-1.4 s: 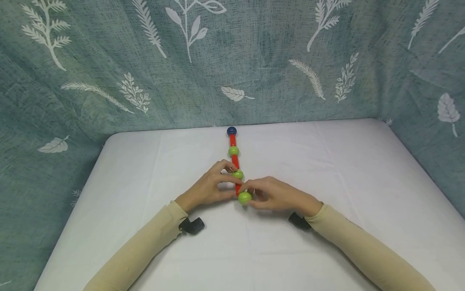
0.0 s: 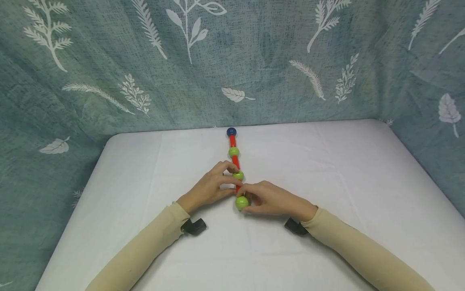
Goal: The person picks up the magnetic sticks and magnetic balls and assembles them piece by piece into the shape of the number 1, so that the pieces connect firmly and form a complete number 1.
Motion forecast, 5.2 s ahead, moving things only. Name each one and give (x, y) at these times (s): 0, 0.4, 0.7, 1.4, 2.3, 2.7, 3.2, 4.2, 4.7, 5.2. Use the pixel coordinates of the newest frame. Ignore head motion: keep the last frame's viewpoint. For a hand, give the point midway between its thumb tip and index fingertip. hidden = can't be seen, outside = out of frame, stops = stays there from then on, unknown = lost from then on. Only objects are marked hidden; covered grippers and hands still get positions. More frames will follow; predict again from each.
left hand: (245, 188) (245, 187) (245, 187) (244, 187) (244, 188) (244, 188) (244, 188) (236, 176) stops
right hand: (246, 204) (245, 203) (245, 203) (245, 204) (244, 205) (245, 206) (244, 205) (252, 178) (247, 178) (245, 179)

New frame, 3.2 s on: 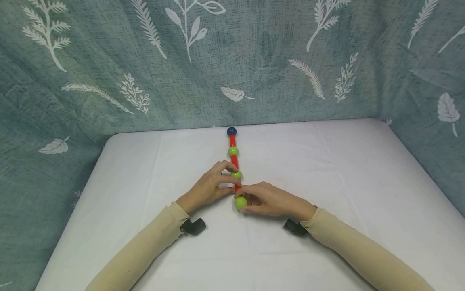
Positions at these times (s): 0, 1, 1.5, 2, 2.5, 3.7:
left hand: (244, 187) (236, 175) stops
right hand: (244, 204) (252, 178) (246, 177) (244, 178) (244, 172) (245, 172)

